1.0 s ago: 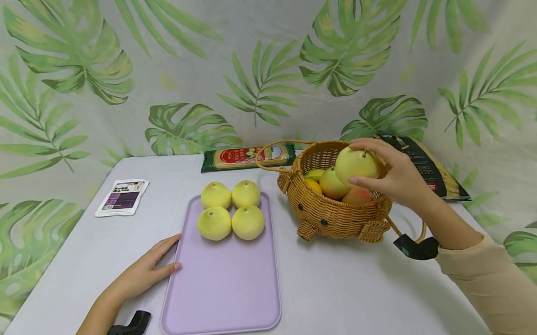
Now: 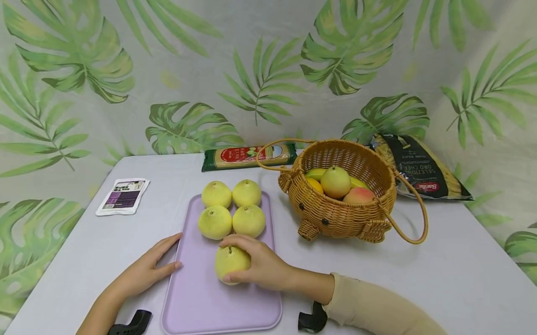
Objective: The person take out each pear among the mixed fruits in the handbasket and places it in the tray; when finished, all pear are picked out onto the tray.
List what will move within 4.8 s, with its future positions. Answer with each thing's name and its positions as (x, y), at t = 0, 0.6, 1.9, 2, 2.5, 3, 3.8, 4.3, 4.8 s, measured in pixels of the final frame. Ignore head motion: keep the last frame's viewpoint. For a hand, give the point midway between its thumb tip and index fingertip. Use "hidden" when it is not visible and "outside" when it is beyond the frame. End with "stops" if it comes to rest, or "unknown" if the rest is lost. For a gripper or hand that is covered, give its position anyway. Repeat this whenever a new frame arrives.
large yellow pear: (232, 263) (222, 260) (214, 256) stops
right hand: (226, 259) (216, 257) (225, 239) (237, 233) (338, 189) (377, 144) (350, 155) (339, 160) (335, 166)

